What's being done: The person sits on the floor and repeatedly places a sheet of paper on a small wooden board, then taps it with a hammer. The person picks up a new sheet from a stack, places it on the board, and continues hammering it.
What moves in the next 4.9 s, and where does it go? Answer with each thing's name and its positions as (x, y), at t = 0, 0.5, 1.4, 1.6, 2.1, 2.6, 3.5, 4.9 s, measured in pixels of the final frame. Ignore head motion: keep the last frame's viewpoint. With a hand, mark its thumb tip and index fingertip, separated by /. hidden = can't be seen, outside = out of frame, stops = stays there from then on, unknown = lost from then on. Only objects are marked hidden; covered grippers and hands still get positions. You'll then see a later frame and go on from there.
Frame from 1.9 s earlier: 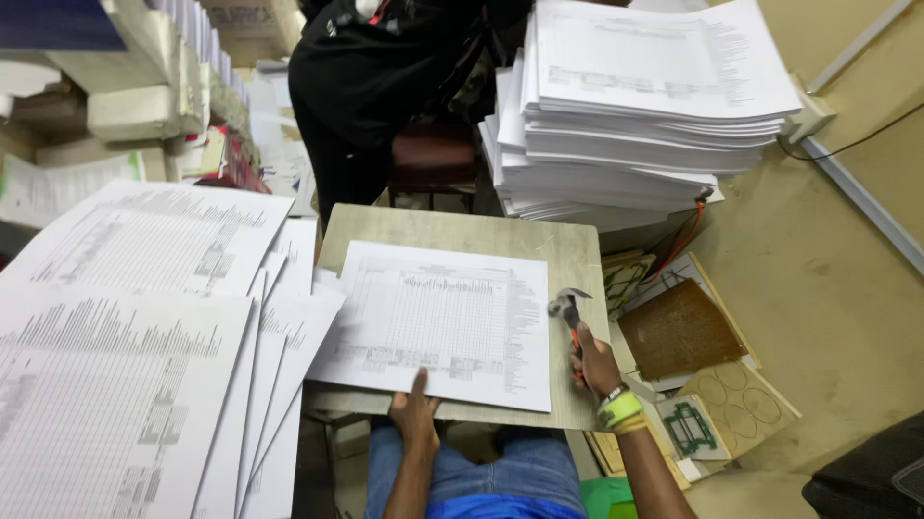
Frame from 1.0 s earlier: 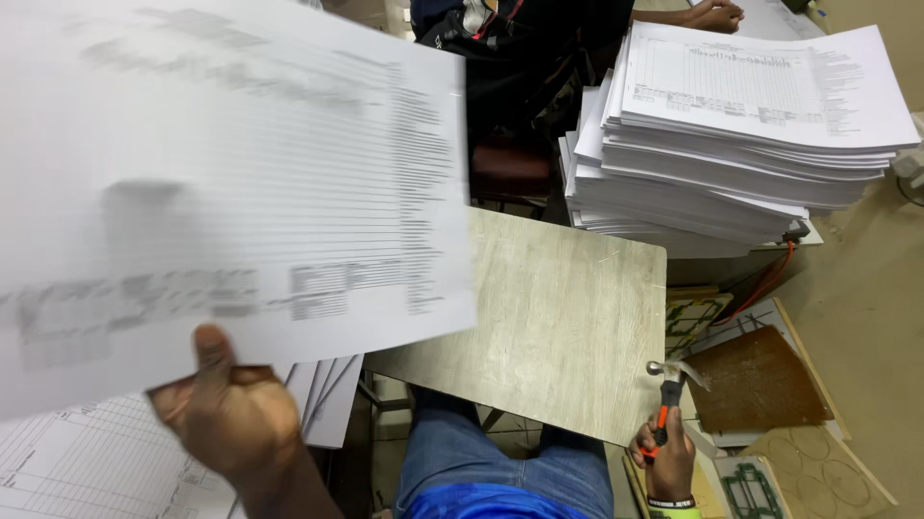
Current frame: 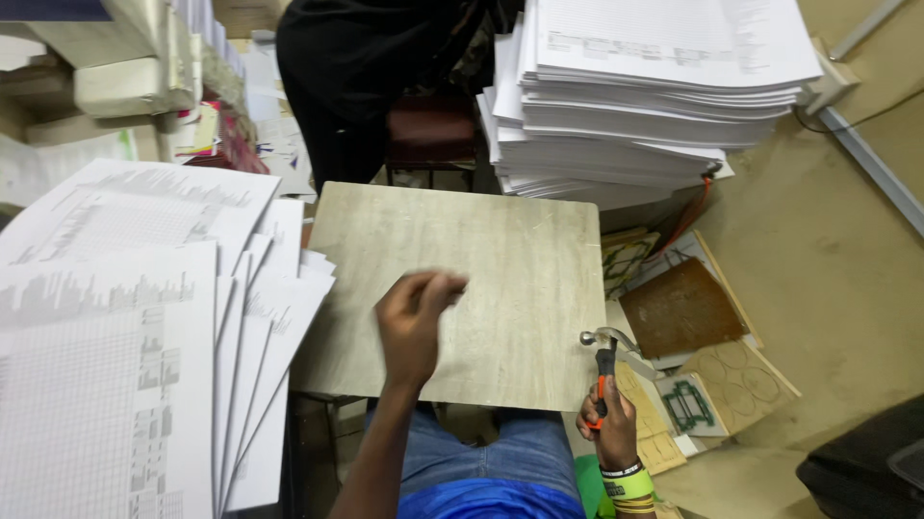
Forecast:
claw hammer with orange and black handle: (605, 369) (640, 409) (630, 395) (633, 403) (647, 411) (631, 404) (646, 353) (653, 370)
set of printed white form sheets: (667, 26) (667, 26) (626, 55) (633, 41) (516, 199) (434, 305) (431, 315) (434, 317)
left hand: (443, 277)/(455, 279) (580, 58)/(588, 72) (627, 111)/(637, 89) (654, 53)/(642, 70) (461, 262)/(459, 256) (428, 363)/(421, 360) (444, 384)/(444, 400) (438, 388)/(436, 403)
right hand: (612, 375)/(593, 401) (640, 419)/(623, 443) (628, 407)/(618, 434) (629, 417)/(617, 442) (644, 423)/(628, 444) (640, 418)/(611, 442) (660, 374)/(624, 384) (644, 386)/(617, 359)

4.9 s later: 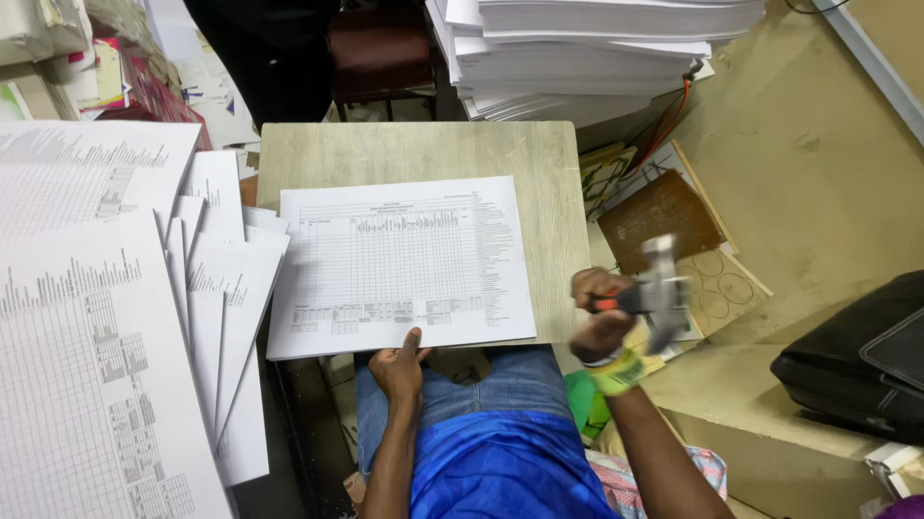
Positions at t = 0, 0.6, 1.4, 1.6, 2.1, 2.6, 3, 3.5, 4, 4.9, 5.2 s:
claw hammer with orange and black handle: (635, 298) (557, 274) (532, 226) (572, 200) (621, 222) (631, 218) (601, 276) (669, 321) (551, 323) (542, 275) (537, 277)
right hand: (627, 317)/(597, 290) (575, 279)/(555, 310) (534, 234)/(527, 267) (587, 218)/(557, 242) (619, 240)/(585, 231) (640, 243)/(607, 242) (619, 290)/(578, 300) (673, 353)/(626, 335) (556, 337)/(542, 358) (557, 278)/(542, 306) (543, 279)/(529, 307)

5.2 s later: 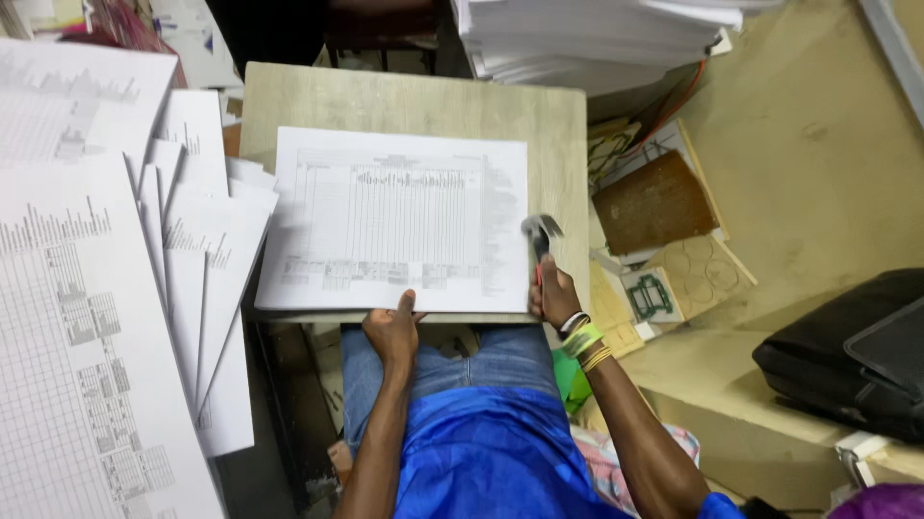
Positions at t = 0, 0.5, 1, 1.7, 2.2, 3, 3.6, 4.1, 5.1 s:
claw hammer with orange and black handle: (541, 252) (547, 204) (580, 201) (549, 259) (585, 323) (570, 320) (536, 305) (539, 307) (568, 284)
set of printed white form sheets: (397, 219) (403, 219) (405, 224) (401, 217) (408, 220) (395, 234) (396, 233) (395, 234) outside
left hand: (409, 299)/(409, 313) (412, 300)/(410, 310) (412, 300)/(410, 312) (411, 298)/(409, 309) (409, 295)/(403, 295) (377, 298)/(377, 298) (381, 310)/(379, 305) (376, 303)/(380, 304) outside
right hand: (548, 255)/(530, 283) (551, 205)/(539, 234) (602, 203)/(568, 232) (560, 260)/(543, 292) (598, 326)/(575, 348) (542, 326)/(545, 338) (507, 321)/(515, 331) (498, 328)/(519, 329) (531, 323)/(547, 321)

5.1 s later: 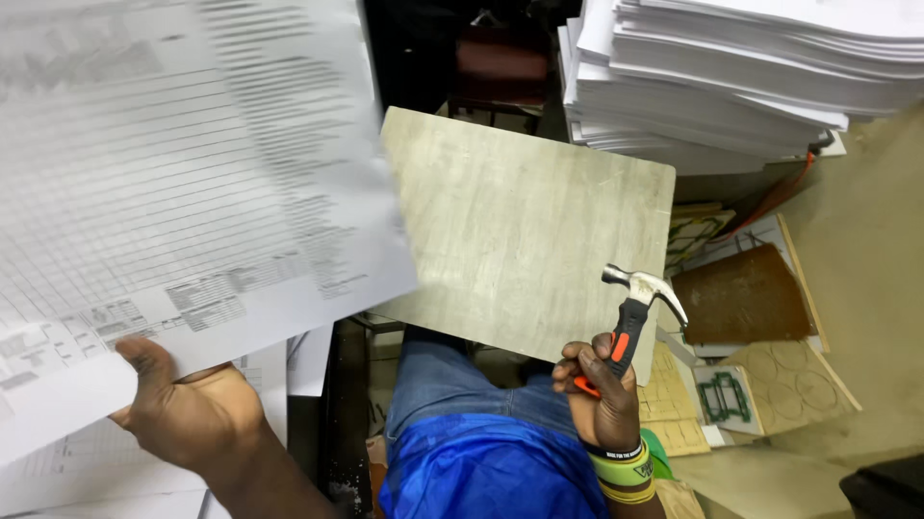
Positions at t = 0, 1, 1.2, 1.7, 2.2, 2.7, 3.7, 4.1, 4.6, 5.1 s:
claw hammer with orange and black handle: (627, 326) (627, 361) (624, 365) (652, 370) (676, 389) (653, 369) (696, 416) (710, 409) (634, 322) (716, 358)
set of printed white form sheets: (166, 180) (197, 252) stops
set of printed white form sheets: hidden hidden hidden outside outside outside (563, 215) (468, 245) (459, 249) (457, 248)
left hand: (134, 330)/(67, 332) (239, 356)/(239, 332) (265, 345)/(262, 325) (660, 75)/(650, 56) outside (684, 73)/(679, 15) (483, 237)/(481, 238) (458, 302)/(452, 309) (483, 317)/(469, 321) (479, 324)/(472, 331)
right hand: (583, 356)/(599, 358) (589, 375)/(602, 379) (588, 380)/(601, 384) (609, 387)/(619, 391) (632, 394)/(642, 402) (614, 381)/(624, 389) (651, 419)/(659, 425) (666, 408)/(667, 408) (643, 345)/(607, 346) (720, 389)/(670, 369)

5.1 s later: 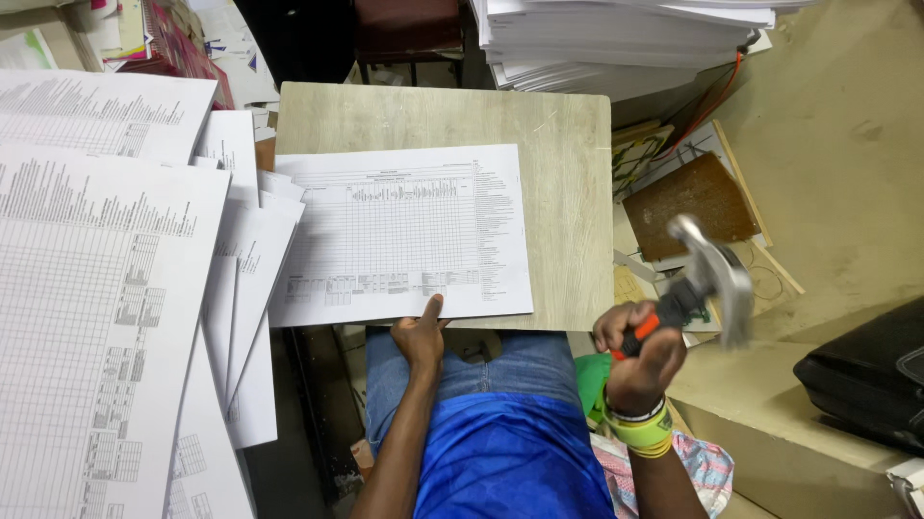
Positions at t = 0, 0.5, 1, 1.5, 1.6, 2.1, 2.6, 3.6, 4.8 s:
claw hammer with orange and black handle: (676, 304) (578, 321) (621, 283) (552, 249) (584, 232) (650, 186) (612, 203) (558, 259) (541, 307)
right hand: (683, 336)/(633, 322) (563, 328)/(561, 320) (610, 292)/(577, 286) (561, 251)/(551, 280) (602, 248)/(568, 272) (658, 218)/(609, 208) (568, 207)/(554, 226) (560, 270)/(550, 288) (561, 312)/(543, 348)

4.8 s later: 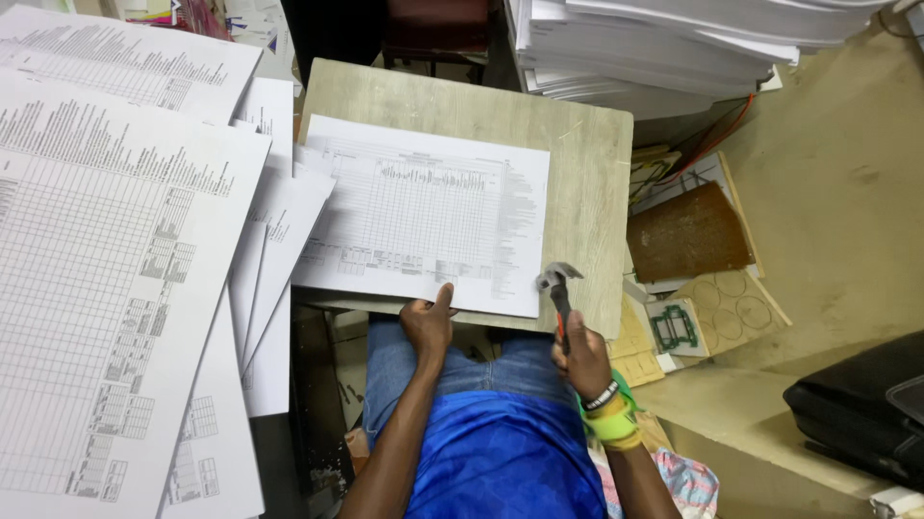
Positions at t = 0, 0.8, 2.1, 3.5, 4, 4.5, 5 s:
claw hammer with orange and black handle: (560, 306) (628, 285) (633, 219) (559, 310) (563, 273) (604, 222) (617, 186)
right hand: (581, 312)/(559, 347) (618, 293)/(583, 304) (632, 227)/(603, 227) (563, 324)/(555, 350) (567, 281)/(559, 311) (629, 236)/(591, 262) (630, 203)/(594, 224)

